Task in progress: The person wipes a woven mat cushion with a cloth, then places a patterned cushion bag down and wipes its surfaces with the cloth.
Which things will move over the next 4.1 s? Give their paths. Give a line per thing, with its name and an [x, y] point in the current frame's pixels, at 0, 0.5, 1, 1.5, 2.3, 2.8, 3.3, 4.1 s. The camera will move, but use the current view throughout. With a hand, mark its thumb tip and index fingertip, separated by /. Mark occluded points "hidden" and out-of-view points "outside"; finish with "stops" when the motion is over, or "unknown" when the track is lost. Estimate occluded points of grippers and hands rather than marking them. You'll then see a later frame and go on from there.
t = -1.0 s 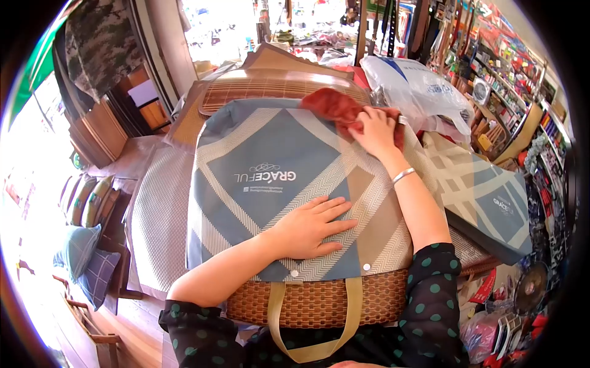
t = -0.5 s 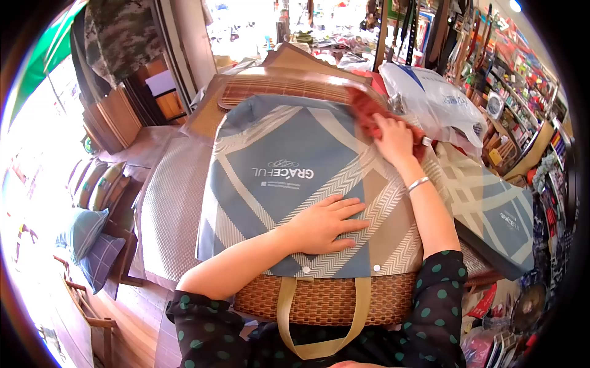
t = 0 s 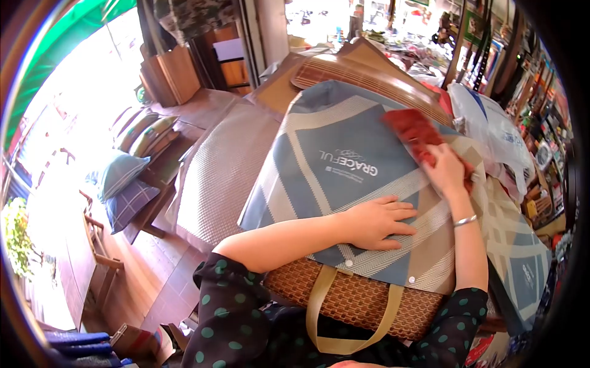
red cleaning cloth: [423, 141] [406, 149] [404, 155] [408, 162] [447, 139] [449, 141] [452, 150] [421, 176]
right hand: [425, 162]/[428, 149] [417, 173]/[418, 159] [416, 178]/[419, 165] [414, 186]/[419, 175] [435, 157]/[442, 152] [439, 161]/[446, 153] [445, 170]/[450, 161] [422, 205]/[427, 188]

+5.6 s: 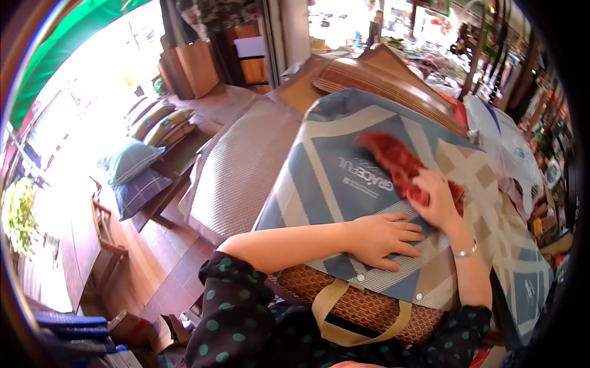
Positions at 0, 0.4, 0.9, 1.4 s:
red cleaning cloth: [406, 168] [441, 153] [442, 154] [463, 145]
right hand: [414, 196]/[417, 181] [435, 174]/[439, 161] [436, 179]/[440, 168] [455, 168]/[458, 159]

